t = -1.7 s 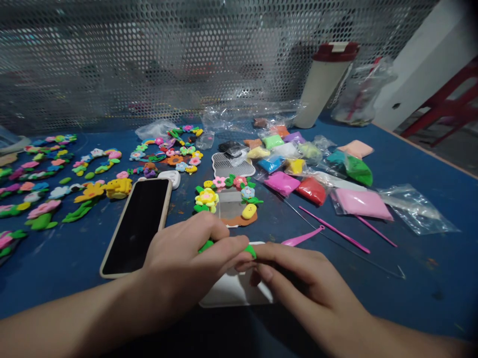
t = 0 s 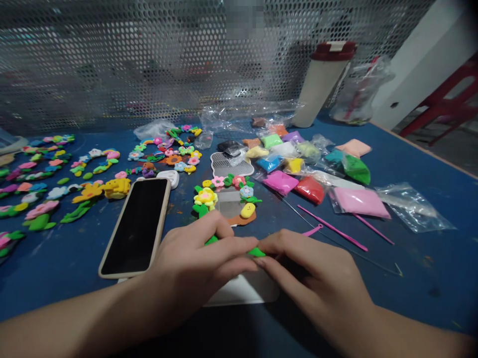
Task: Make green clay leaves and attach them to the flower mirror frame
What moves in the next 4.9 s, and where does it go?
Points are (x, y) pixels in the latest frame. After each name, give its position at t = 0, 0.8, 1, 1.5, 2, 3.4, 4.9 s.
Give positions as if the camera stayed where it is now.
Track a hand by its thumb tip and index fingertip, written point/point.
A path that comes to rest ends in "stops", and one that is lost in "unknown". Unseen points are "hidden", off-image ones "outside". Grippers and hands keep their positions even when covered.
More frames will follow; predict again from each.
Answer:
green clay leaf: (256, 253) (243, 265) (243, 267) (240, 267) stops
green clay lump: (211, 241) (220, 229) (221, 234) hidden hidden hidden hidden
left hand: (260, 260)/(254, 242) (239, 255)/(244, 261) (237, 258)/(246, 264) (237, 271)/(236, 258) (247, 279)/(236, 259) stops
right hand: (261, 256)/(257, 264) (259, 270)/(265, 292) (261, 264)/(265, 288) (257, 259)/(250, 269) (254, 261)/(252, 275) (253, 260)/(248, 280) (258, 266)/(253, 286)

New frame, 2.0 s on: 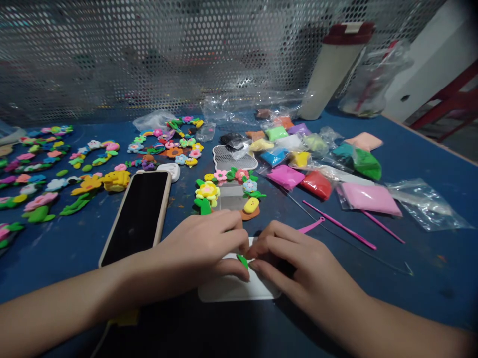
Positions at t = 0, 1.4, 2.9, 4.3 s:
left hand: (250, 276)/(238, 255) (252, 277)/(236, 257) (252, 275)/(237, 257) (244, 262)/(246, 257)
right hand: (258, 258)/(255, 271) (257, 256)/(251, 277) (261, 262)/(257, 283) (267, 250)/(258, 264)

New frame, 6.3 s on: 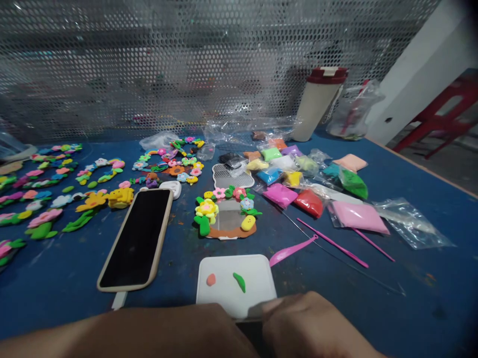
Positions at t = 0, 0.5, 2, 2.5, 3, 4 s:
green clay leaf: hidden hidden hidden (308, 312) (290, 290) (267, 261)
green clay lump: hidden hidden (249, 314) (220, 270) (224, 268) (229, 264)

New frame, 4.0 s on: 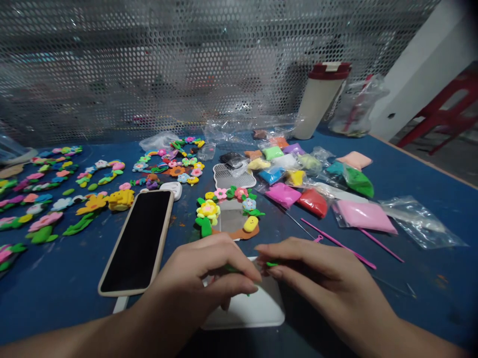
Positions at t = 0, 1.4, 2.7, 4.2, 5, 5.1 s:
green clay leaf: (272, 265) hidden hidden (263, 286) (248, 274) (246, 275)
green clay lump: (232, 268) (223, 249) (221, 265) (233, 286) hidden hidden
left hand: (261, 282)/(257, 288) (241, 249)/(241, 268) (240, 259)/(249, 268) (266, 288)/(244, 301) (241, 296)/(221, 282) (239, 294)/(218, 282)
right hand: (272, 269)/(258, 264) (268, 273)/(279, 289) (263, 288)/(269, 304) (269, 289)/(259, 294) (267, 276)/(261, 286) (267, 278)/(259, 286)

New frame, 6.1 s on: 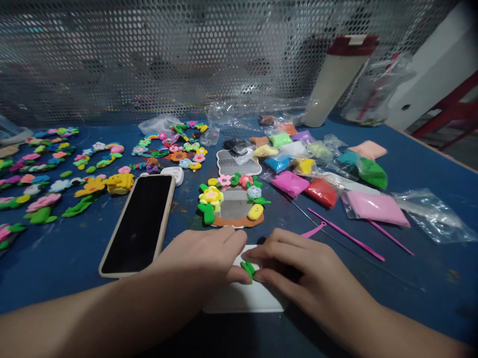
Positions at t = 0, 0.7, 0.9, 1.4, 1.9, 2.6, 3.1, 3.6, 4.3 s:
green clay leaf: (251, 266) (256, 271) (257, 271) (257, 273) (255, 267) hidden hidden hidden (259, 261)
green clay lump: hidden hidden hidden hidden hidden (234, 256) (233, 251) (232, 246) (232, 240)
pink plastic sculpting knife: (311, 233) (306, 226) (306, 225) (307, 224) (299, 216) (293, 226) stops
left hand: (242, 276)/(231, 261) (244, 273)/(242, 265) (243, 273)/(244, 265) (245, 270)/(246, 268) (246, 274)/(243, 265) (240, 263)/(237, 276) (244, 262)/(236, 274) (238, 259)/(237, 264) (241, 256)/(240, 260)
right hand: (262, 269)/(249, 272) (261, 269)/(264, 274) (259, 272)/(266, 276) (264, 267)/(269, 278) (263, 258)/(260, 264) (267, 279)/(265, 285) (260, 271)/(263, 283) (273, 263)/(265, 285) (269, 274)/(269, 284)

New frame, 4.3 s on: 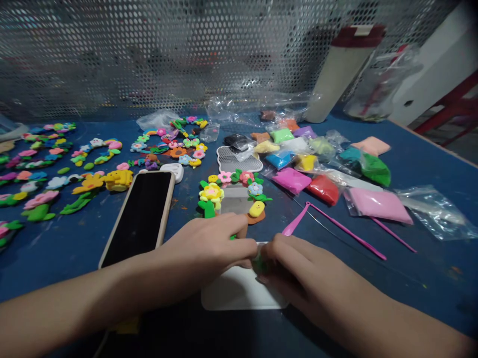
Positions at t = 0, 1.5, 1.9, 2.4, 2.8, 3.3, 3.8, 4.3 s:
green clay leaf: (256, 265) (256, 262) (243, 264) stops
green clay leaf: (261, 259) (261, 260) hidden hidden hidden (253, 267) stops
green clay lump: (233, 238) hidden hidden (217, 209) (228, 212) (254, 242) (253, 247) (254, 236)
left hand: (242, 253)/(241, 257) (248, 250)/(241, 255) (240, 223)/(238, 233) (228, 209)/(233, 216) (244, 217)/(246, 214) (261, 253)/(260, 257) (252, 248)/(254, 260) (256, 239)/(263, 244)
right hand: (270, 271)/(271, 281) (273, 288)/(270, 304) (258, 281)/(250, 297) (257, 276)/(248, 289) (255, 286)/(248, 285) (262, 248)/(261, 245) (275, 253)/(263, 254) (278, 239)/(276, 246)

